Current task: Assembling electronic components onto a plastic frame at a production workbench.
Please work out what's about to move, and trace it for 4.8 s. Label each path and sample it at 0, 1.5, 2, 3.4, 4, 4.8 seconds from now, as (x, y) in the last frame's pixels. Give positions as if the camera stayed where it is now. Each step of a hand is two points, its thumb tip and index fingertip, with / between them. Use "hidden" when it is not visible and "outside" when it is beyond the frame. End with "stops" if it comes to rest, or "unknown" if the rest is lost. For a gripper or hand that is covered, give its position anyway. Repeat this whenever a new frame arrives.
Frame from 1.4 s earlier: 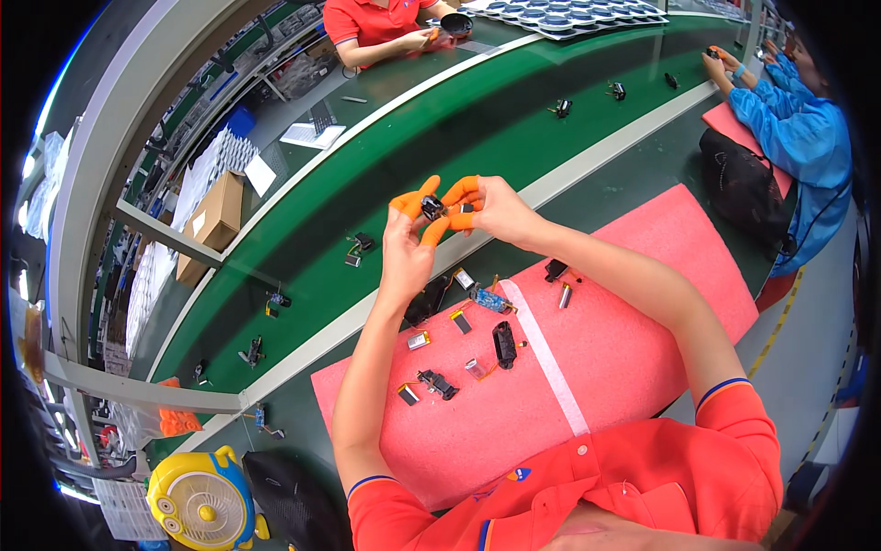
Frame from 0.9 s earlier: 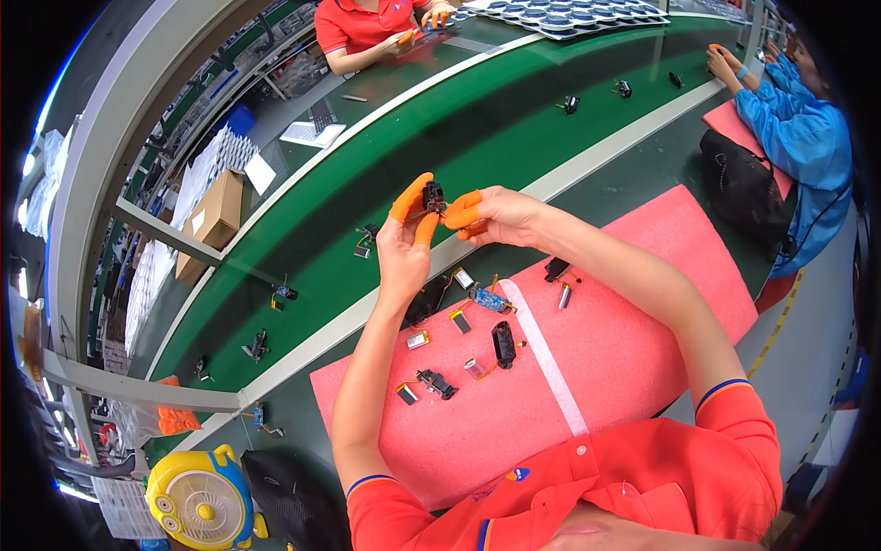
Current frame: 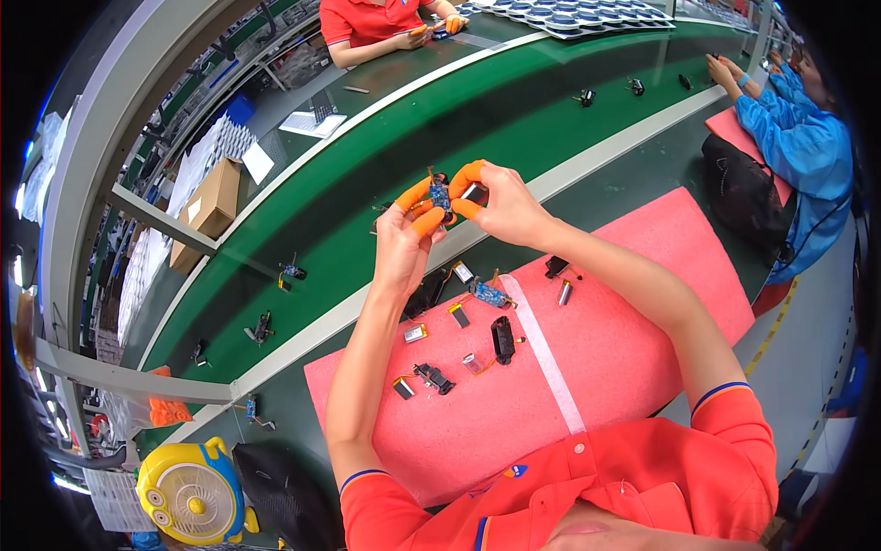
black plastic frame with blue circuit board and battery: (440, 197) (423, 210) (415, 226) (459, 200) (529, 162) (621, 118)
black plastic frame with blue circuit board and battery: (383, 212) (383, 212) (383, 212) (383, 212) (383, 212) (450, 186)
left hand: (434, 208)/(434, 183) (434, 218)/(429, 196) (432, 224)/(425, 197) (452, 214)/(439, 172) (430, 213)/(419, 182) (445, 208)/(437, 178)
right hand: (461, 205)/(456, 192) (455, 220)/(447, 208) (470, 237)/(446, 220) (463, 210)/(458, 182) (506, 145)/(502, 122) (451, 218)/(441, 207)

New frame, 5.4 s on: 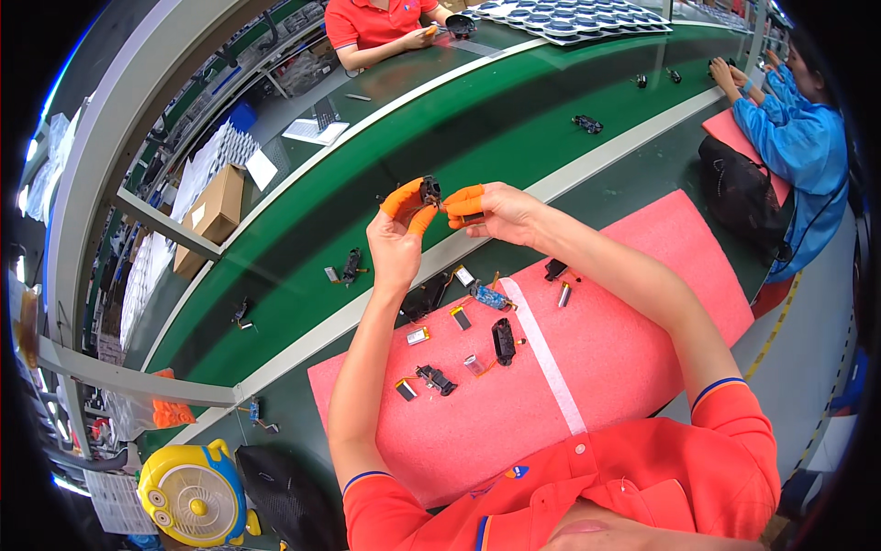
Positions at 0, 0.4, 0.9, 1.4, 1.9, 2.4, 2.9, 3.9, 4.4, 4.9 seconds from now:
black plastic frame with blue circuit board and battery: (429, 190) (431, 193) (430, 198) (425, 201) (427, 204) (415, 215) (433, 219) (460, 201) (475, 196) (609, 111)
black plastic frame with blue circuit board and battery: (385, 200) (385, 200) (385, 200) (385, 200) (385, 200) (385, 200) (385, 200) (385, 200) (385, 200) (523, 130)
left hand: (431, 211)/(424, 184) (438, 211)/(430, 191) (419, 207)/(423, 189) (421, 211)/(420, 191) (432, 218)/(425, 196) (428, 228)/(420, 197) (451, 227)/(440, 196) (454, 221)/(441, 177) (456, 224)/(448, 179) (465, 208)/(467, 178)
right hand: (450, 208)/(444, 207) (456, 203)/(449, 196) (457, 208)/(447, 203) (452, 216)/(441, 204) (454, 220)/(451, 207) (465, 229)/(444, 216) (467, 219)/(446, 196) (465, 209)/(461, 185) (479, 197)/(476, 178) (519, 144)/(509, 130)

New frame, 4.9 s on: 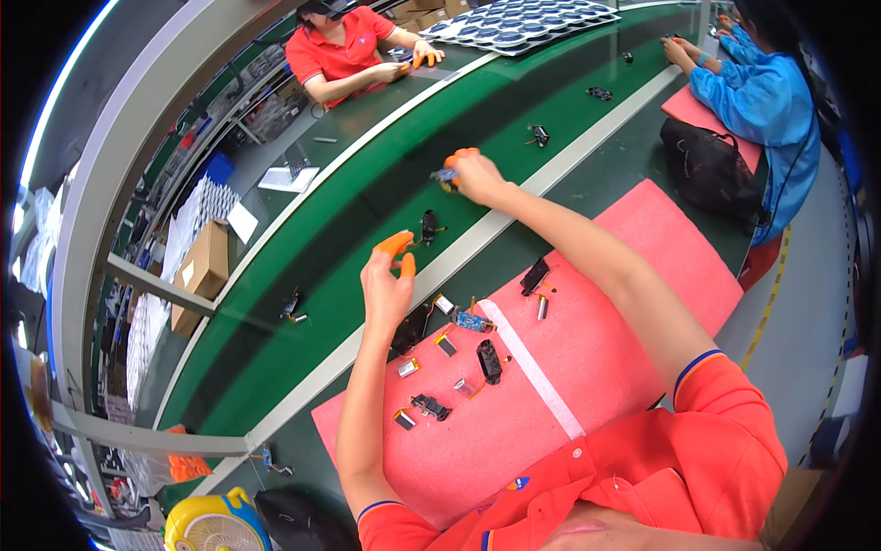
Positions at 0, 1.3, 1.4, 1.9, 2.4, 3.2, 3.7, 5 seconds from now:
black plastic frame with blue circuit board and battery: (445, 176) (362, 263) (362, 265) (365, 265) (370, 267) (374, 268) (384, 269) (550, 105)
black plastic frame with blue circuit board and battery: (429, 227) (429, 227) (429, 227) (429, 227) (429, 227) (429, 227) (429, 227) (491, 151)
left hand: (409, 256)/(405, 228) (371, 264)/(366, 243) (373, 264)/(371, 245) (370, 265)/(371, 247) (383, 271)/(377, 252) (392, 276)/(381, 249) (399, 271)/(380, 249) (431, 252)/(427, 221)
right hand: (459, 179)/(448, 167) (397, 259)/(392, 249) (397, 257)/(391, 247) (396, 259)/(389, 250) (399, 271)/(393, 260) (415, 276)/(388, 268) (407, 271)/(386, 246) (497, 166)/(489, 153)

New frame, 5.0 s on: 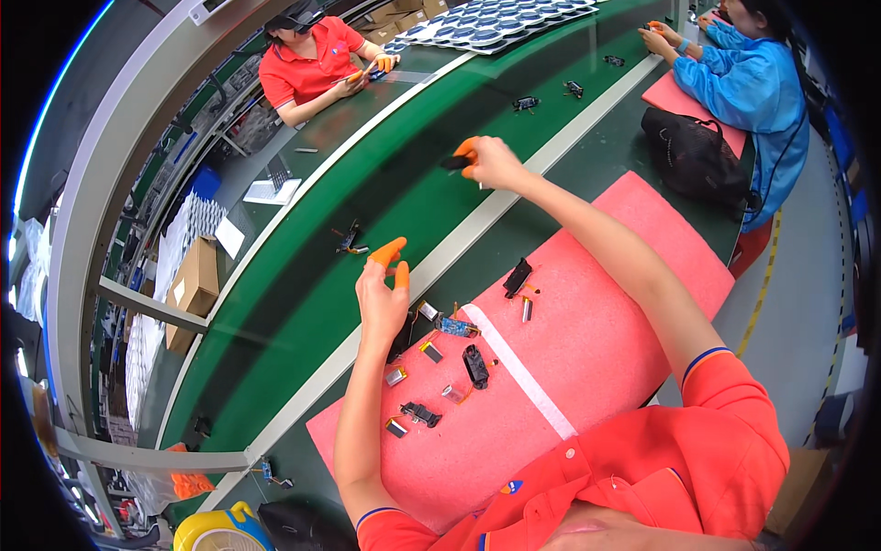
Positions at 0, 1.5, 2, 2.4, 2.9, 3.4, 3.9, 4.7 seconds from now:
black plastic frame with blue circuit board and battery: (456, 163) (309, 296) (305, 305) (312, 315) (310, 316) (314, 311) (306, 316) (362, 267)
left hand: (401, 268)/(395, 238) (351, 284)/(336, 255) (348, 287)/(334, 264) (349, 291)/(346, 268) (348, 288)/(348, 268) (350, 286)/(349, 264) (346, 287)/(344, 265) (374, 269)/(374, 245)
right hand: (468, 174)/(459, 162) (366, 279)/(364, 276) (369, 281)/(364, 278) (371, 281)/(365, 273) (369, 282)/(364, 272) (372, 278)/(364, 269) (370, 282)/(361, 274) (395, 264)/(391, 251)

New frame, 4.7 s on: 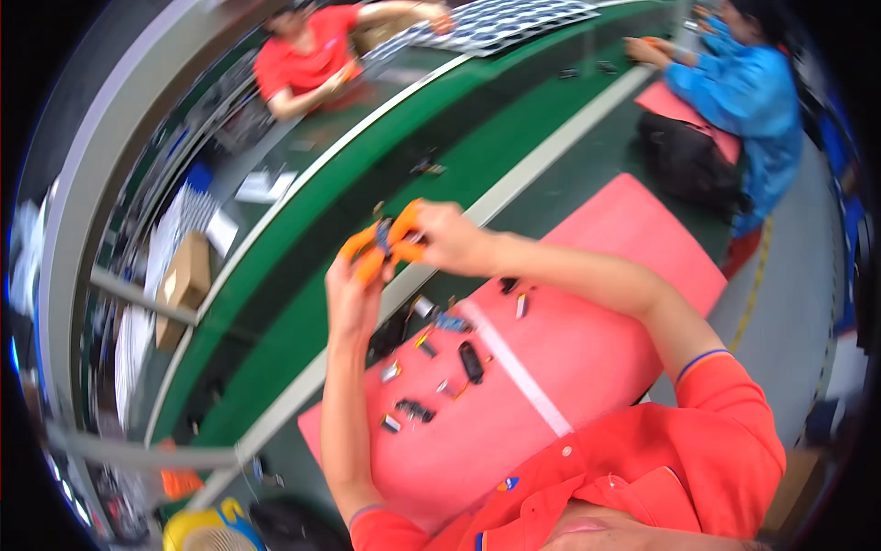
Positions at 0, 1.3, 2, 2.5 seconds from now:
black plastic frame with blue circuit board and battery: (384, 234) (454, 218) (375, 272) (398, 240)
left hand: (382, 253)/(381, 230) (457, 235)/(445, 208) (385, 269)/(363, 251) (401, 259)/(377, 213)
right hand: (402, 248)/(399, 235) (479, 244)/(473, 238) (395, 278)/(374, 256) (405, 247)/(394, 225)

